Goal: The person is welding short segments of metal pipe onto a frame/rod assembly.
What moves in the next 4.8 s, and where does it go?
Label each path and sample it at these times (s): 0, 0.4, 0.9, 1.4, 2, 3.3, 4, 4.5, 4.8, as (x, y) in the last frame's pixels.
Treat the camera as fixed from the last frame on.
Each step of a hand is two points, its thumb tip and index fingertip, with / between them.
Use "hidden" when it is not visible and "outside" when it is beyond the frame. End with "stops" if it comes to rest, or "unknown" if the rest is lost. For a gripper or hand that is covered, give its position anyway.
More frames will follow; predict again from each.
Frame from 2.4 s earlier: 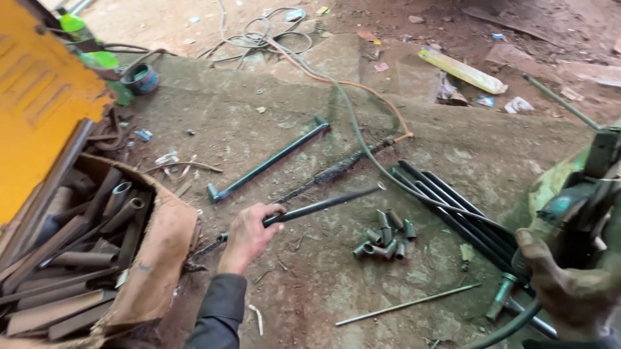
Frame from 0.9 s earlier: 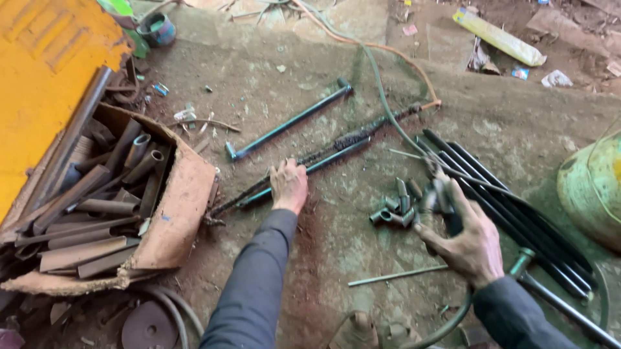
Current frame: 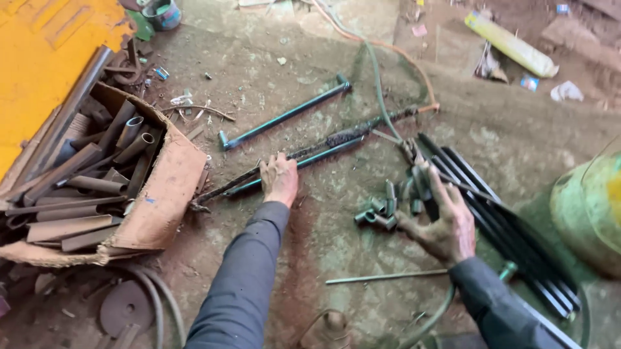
long dark metal pipe: (295, 166) (297, 165) (297, 163) (298, 165) (308, 163) (298, 164) stops
welding electrode holder with rod: (424, 184) (431, 189) (428, 184) (414, 177) (425, 184) (412, 177) (413, 179) (431, 177) (482, 166)
right hand: (401, 217)/(436, 163) (408, 222)/(444, 173) (405, 218)/(441, 171) (392, 205)/(423, 161) (403, 205)/(434, 168) (392, 202)/(423, 163) (394, 202)/(420, 163) (409, 200)/(441, 167) (455, 183)/(509, 146)

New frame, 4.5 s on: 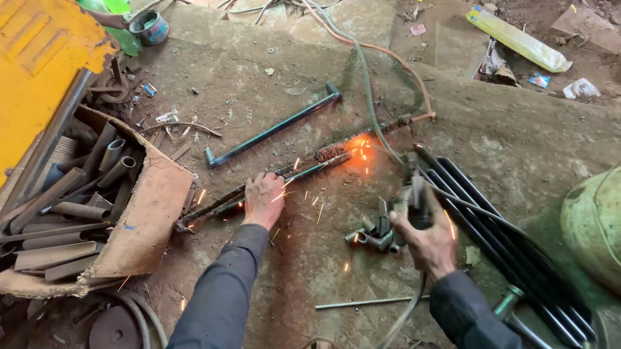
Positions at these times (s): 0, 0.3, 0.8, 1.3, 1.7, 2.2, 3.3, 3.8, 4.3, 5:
welding electrode holder with rod: (416, 194) (466, 185) (482, 191) (354, 194) (265, 215) (286, 196) (263, 220) (243, 246) stops
short metal pipe segment: hidden hidden hidden (234, 232) (221, 244) (228, 233) (228, 223) (232, 222) (229, 223) (224, 226)
left hand: (280, 183)/(280, 182) (280, 180)/(278, 178) (377, 224)/(369, 218) (243, 230)/(237, 232) (221, 249)/(216, 252) (230, 244)/(227, 242) (229, 232)/(227, 233) (232, 231)/(229, 232) (234, 239)/(228, 236) (225, 235)/(223, 236)
right hand: (393, 220)/(428, 182) (437, 205)/(495, 164) (451, 216)/(511, 172) (338, 228)/(368, 169) (262, 254)/(273, 188) (284, 235)/(294, 173) (267, 263)/(268, 196) (258, 291)/(240, 226) (264, 291)/(247, 223) (259, 288)/(242, 224)

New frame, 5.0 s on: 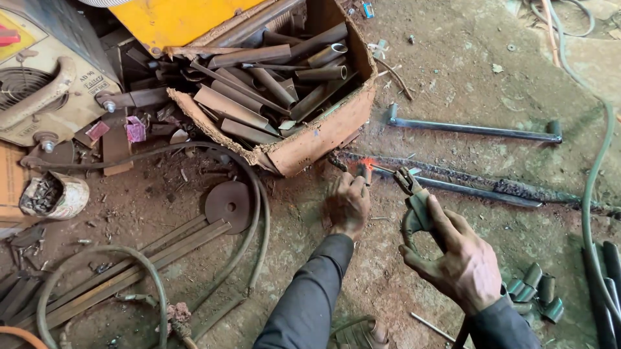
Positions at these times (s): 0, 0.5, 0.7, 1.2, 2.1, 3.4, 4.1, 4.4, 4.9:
welding electrode holder with rod: (422, 210) (418, 209) (426, 205) (420, 208) (421, 207) (417, 205) (434, 200) (421, 205) (427, 208)
left hand: (364, 183)/(362, 182) (363, 193)/(361, 192) (367, 185)/(363, 186) (364, 183)/(362, 187) (366, 184)/(362, 185) (388, 217)/(381, 225) (400, 227)/(389, 234) (442, 240)/(448, 207) (450, 240)/(445, 195)
right hand: (407, 256)/(434, 193) (399, 249)/(428, 190) (409, 250)/(441, 191) (405, 255)/(432, 188) (408, 253)/(437, 190) (400, 251)/(430, 186) (421, 224)/(447, 192) (405, 245)/(433, 189) (414, 236)/(442, 198)

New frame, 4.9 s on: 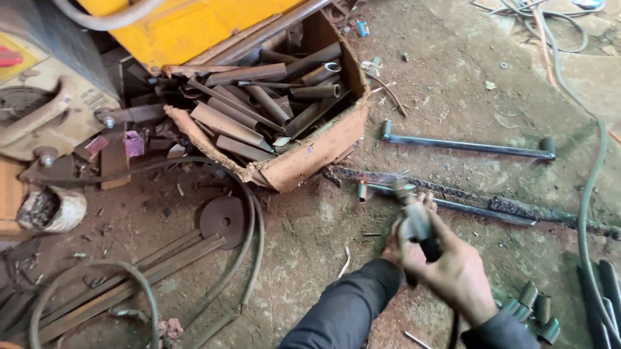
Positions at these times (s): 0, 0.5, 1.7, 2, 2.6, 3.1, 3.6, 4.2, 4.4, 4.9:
long dark metal pipe: (449, 205) (458, 200) (442, 203) (439, 198) (453, 199) (453, 198) (453, 199) (451, 197) (448, 196) (444, 198)
welding electrode holder with rod: (416, 221) (431, 222) (451, 215) (450, 210) (608, 262) (608, 256) (603, 261) (602, 261) (598, 260) (471, 218)
left hand: (443, 252)/(435, 207) (453, 265)/(449, 220) (438, 250)/(432, 198) (408, 230)/(419, 197) (433, 200)/(432, 198) (428, 195)/(425, 198) (430, 196)/(426, 199) (427, 201)/(424, 198) stops
right hand: (404, 249)/(431, 210) (426, 231)/(422, 226) (422, 246)/(465, 210) (418, 245)/(463, 198) (551, 279)/outside (550, 278)/outside (547, 277)/(619, 250) (553, 277)/(613, 239) (549, 274)/(610, 242) (457, 260)/(488, 201)

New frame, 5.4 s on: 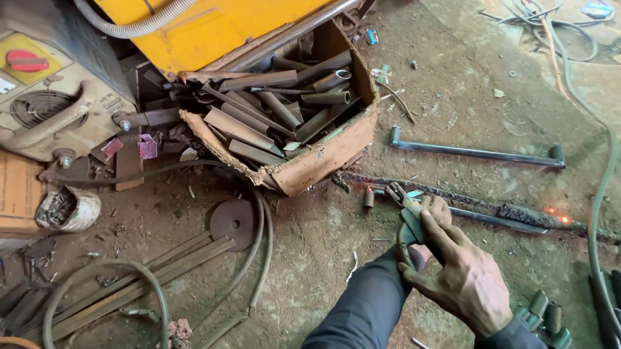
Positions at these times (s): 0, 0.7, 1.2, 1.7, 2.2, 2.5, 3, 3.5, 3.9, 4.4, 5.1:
long dark metal pipe: (459, 212) (458, 213) (455, 211) (454, 208) (454, 209) (453, 210) (457, 214) (442, 208) (430, 205) stops
welding electrode holder with rod: (412, 221) (411, 221) (407, 220) (408, 217) (405, 219) (405, 220) (418, 221) (615, 266) outside outside outside
short metal pipe segment: hidden hidden hidden hidden hidden hidden hidden hidden (494, 306) (509, 306) (529, 266)
left hand: (424, 214)/(420, 210) (425, 225)/(419, 220) (436, 226)/(430, 219) (436, 223)/(430, 218) (433, 221)/(429, 220) (435, 222)/(430, 217) (430, 216)/(429, 211) (441, 208)/(439, 209) (489, 292)/(494, 284) (510, 324)/(518, 320) (550, 262)/(555, 263)
right hand: (403, 270)/(425, 204) (399, 267)/(426, 207) (392, 264)/(416, 205) (397, 267)/(421, 205) (396, 267)/(420, 205) (392, 267)/(417, 203) (402, 270)/(433, 210) (564, 312)/outside outside outside outside

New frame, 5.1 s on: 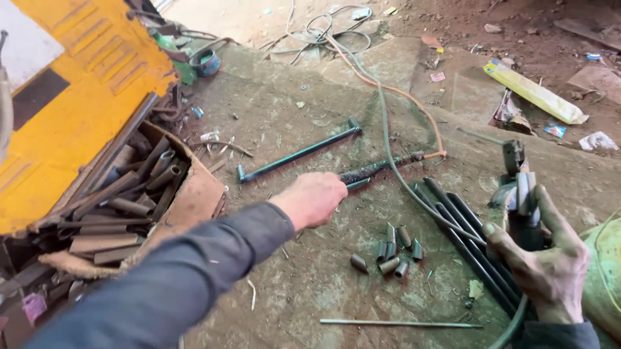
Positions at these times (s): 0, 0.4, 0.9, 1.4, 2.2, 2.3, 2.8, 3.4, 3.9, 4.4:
welding electrode holder with rod: (520, 197) (517, 210) (516, 214) (523, 220) (518, 221) (517, 220) (487, 216) (413, 195) stops
short metal pipe segment: (355, 209) (352, 188) (369, 197) (373, 191) (386, 190) (376, 185) (371, 180) stops
left hand: (330, 204)/(336, 202) (358, 198)/(364, 190) (382, 207)/(377, 203) (375, 203)/(376, 200) (389, 196)/(387, 198) (383, 191)/(379, 197) (375, 188)/(371, 190) stops
right hand: (492, 229)/(546, 189) (494, 247)/(544, 203) (494, 251)/(542, 207) (501, 256)/(547, 211) (495, 256)/(531, 213) (497, 266)/(516, 224) (471, 254)/(509, 208) (401, 235)/(426, 183) (399, 230)/(420, 185) (400, 229)/(422, 185)

